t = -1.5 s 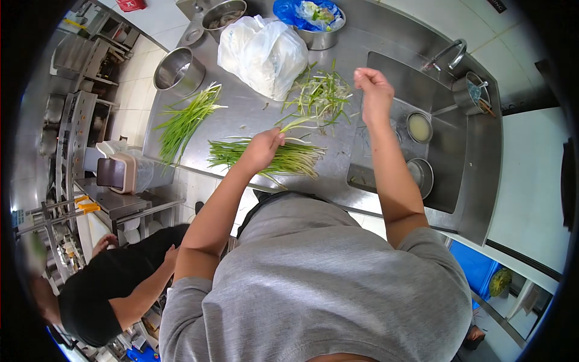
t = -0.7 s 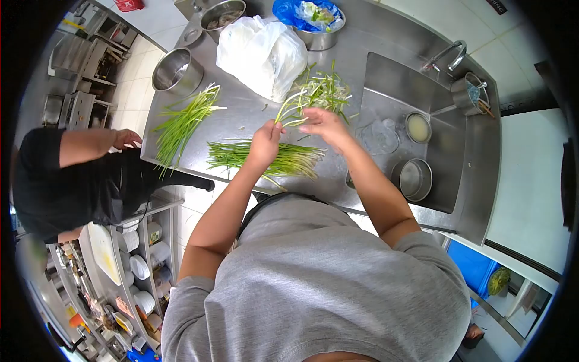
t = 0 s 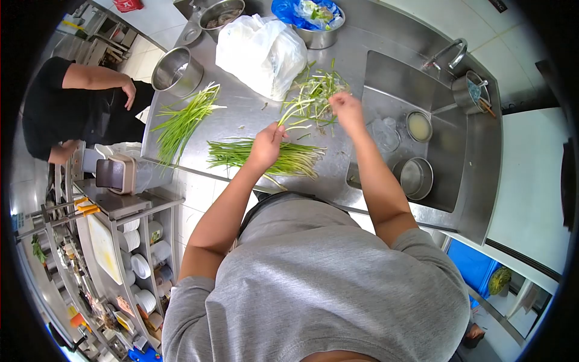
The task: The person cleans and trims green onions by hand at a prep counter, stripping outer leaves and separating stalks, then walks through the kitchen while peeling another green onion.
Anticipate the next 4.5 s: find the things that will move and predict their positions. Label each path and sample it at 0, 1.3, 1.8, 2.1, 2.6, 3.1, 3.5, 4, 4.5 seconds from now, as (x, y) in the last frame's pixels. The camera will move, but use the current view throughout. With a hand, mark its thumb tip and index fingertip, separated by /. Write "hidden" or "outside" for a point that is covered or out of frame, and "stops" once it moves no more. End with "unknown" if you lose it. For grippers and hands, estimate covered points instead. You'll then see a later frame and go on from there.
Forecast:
small bunch of green onions: (280, 125) (304, 96) (315, 62) (297, 73) (260, 83) (232, 99) (259, 102) (258, 103) (259, 93)
left hand: (282, 127)/(282, 135) (281, 135)/(277, 139) (299, 80)/(297, 66) (289, 47)/(293, 50) (213, 71)/(220, 71) (188, 89)/(194, 89) (236, 84)/(239, 84) (237, 84)/(242, 86) (242, 78)/(247, 75)
right hand: (329, 101)/(331, 99) (338, 51)/(333, 50) (307, 31)/(307, 32) (298, 58)/(298, 56) (321, 91)/(320, 91) (336, 86)/(336, 77) (315, 94)/(315, 88) (301, 93)/(304, 87) (284, 111)/(277, 102)

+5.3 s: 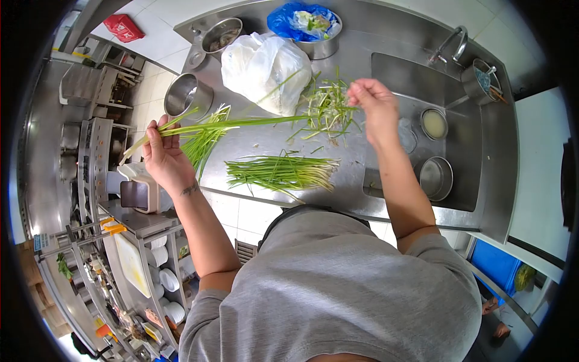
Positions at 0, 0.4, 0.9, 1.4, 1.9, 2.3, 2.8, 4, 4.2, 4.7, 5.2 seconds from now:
small bunch of green onions: (206, 127) (245, 115) (228, 118) (206, 133) (288, 134) (305, 128) (300, 134) (221, 125) (190, 137) (175, 173) (163, 180)
left hand: (149, 131)/(156, 123) (217, 108)/(221, 103) (181, 118)/(189, 113) (176, 119)/(182, 115) (278, 111)/(286, 113) (310, 112)/(311, 114) (305, 139)/(302, 145) (178, 110)/(187, 103) (144, 128)/(152, 121) (169, 151)/(178, 145) (153, 154)/(169, 149)
right hand: (348, 91)/(345, 87) (274, 123)/(276, 106) (307, 117)/(303, 109) (335, 105)/(340, 98) (332, 108)/(334, 106) (325, 135)/(324, 130) (339, 97)/(334, 99) (262, 139)/(258, 137) (269, 150)/(267, 145) (170, 158)/(173, 139) (155, 156)/(162, 151)

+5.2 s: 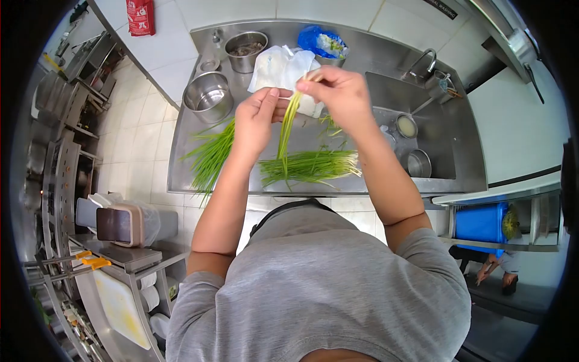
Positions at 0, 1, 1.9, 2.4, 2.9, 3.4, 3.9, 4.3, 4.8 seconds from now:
small bunch of green onions: (288, 120) (365, 102) (345, 106) (337, 106) (322, 97) (221, 135) hidden hidden hidden
left hand: (278, 92)/(289, 95) (351, 112)/(349, 110) (337, 102)/(343, 93) (328, 123)/(322, 117) (262, 169)/(258, 167) (232, 215)/(230, 213) (263, 151)/(261, 151) (237, 140)/(227, 129) (237, 112)/(233, 113)
right hand: (300, 87)/(304, 87) (392, 77)/(390, 79) (360, 73)/(357, 72) (357, 77)/(354, 73) (345, 61)/(341, 57) (234, 102)/(241, 93) (268, 164)/(267, 167) (322, 111)/(316, 115) (297, 118)/(297, 115)

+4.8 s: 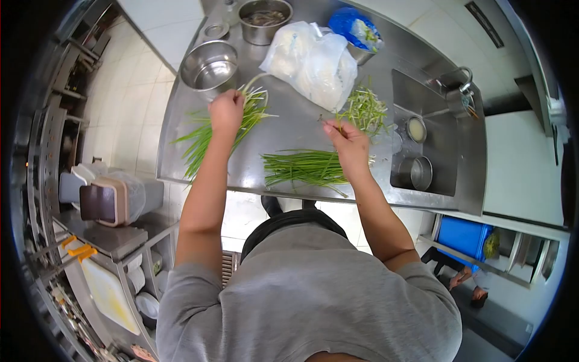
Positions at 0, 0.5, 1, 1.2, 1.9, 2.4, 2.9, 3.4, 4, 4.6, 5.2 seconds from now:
single green onion: (228, 107) (275, 131) (255, 131) (228, 127) hidden hidden hidden hidden hidden hidden hidden
single green onion: hidden hidden hidden hidden hidden (218, 111) (221, 104) (259, 110) (266, 124) stops
left hand: (246, 98)/(241, 97) (284, 133)/(281, 127) (255, 132)/(252, 127) (229, 130)/(225, 125) (210, 140)/(206, 137) (229, 111)/(226, 112) (229, 99)/(230, 106) (260, 103)/(262, 116) (258, 134)/(265, 146) (229, 145)/(224, 125) (242, 141)/(231, 115)
right hand: (326, 127)/(325, 122) (329, 128)/(330, 120) (375, 123)/(375, 116) (379, 122)/(381, 113) (272, 125)/(278, 114) (270, 121)/(269, 116) (229, 87)/(230, 90) (265, 89)/(263, 98) (305, 67)/(294, 72) (293, 72)/(283, 78) (321, 87)/(310, 90)

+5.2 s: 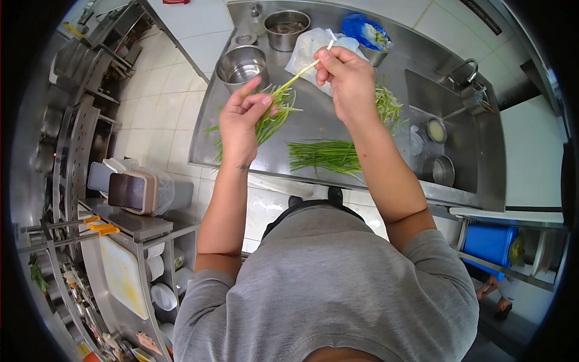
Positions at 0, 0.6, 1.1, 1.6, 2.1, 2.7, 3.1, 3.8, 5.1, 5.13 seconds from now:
single green onion: (284, 87) (244, 80) hidden hidden hidden hidden hidden hidden hidden hidden
green onion with curved white end: hidden hidden hidden hidden hidden (275, 110) (326, 97) hidden (458, 103) (458, 102)
left hand: (267, 99)/(259, 82) (167, 164)/(161, 158) (260, 124)/(259, 117) (259, 125)/(256, 119) (256, 123)/(253, 116) unknown
right hand: (321, 52)/(315, 56) (278, 54)/(274, 57) (311, 115)/(308, 112) (274, 115)/(272, 115) (270, 115)/(271, 112) (290, 92)/(291, 86) (329, 78)/(325, 77) (459, 101)/(457, 99) (462, 83)/(460, 86) (462, 83)/(460, 86)

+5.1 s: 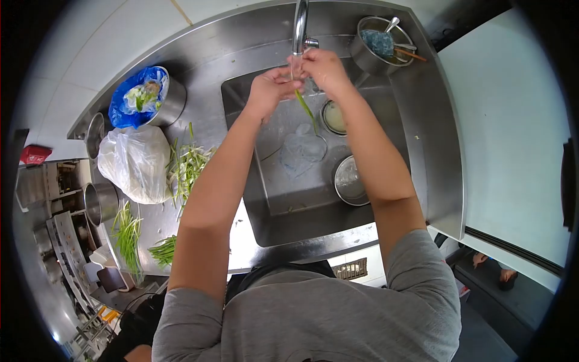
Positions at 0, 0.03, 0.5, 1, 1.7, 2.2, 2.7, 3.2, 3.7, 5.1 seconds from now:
green onion with curved white end: (303, 102) (303, 101) (305, 84) (272, 173) (189, 213) (236, 173) (246, 130) (94, 244) (138, 229) hidden
clear plastic bag: (301, 150) (301, 150) (301, 150) (301, 150) (295, 170) (275, 142) (281, 129) (151, 77) (151, 86) (151, 86)
left hand: (299, 80)/(299, 78) (299, 79)/(299, 78) (306, 93)/(304, 88) (285, 143)/(281, 148) (171, 196)/(180, 192) (233, 141)/(235, 143) (258, 119)/(256, 122) (96, 229)/(91, 222) (140, 236)/(118, 213) (194, 252)/(192, 244)
right hand: (291, 61)/(294, 66) (292, 62)/(294, 67) (302, 60)/(301, 61) (286, 105)/(288, 98) (291, 152)/(293, 150) (282, 123)/(289, 119) (276, 131)/(274, 122) (127, 88)/(119, 73) (196, 194)/(192, 182) (237, 157)/(239, 156)

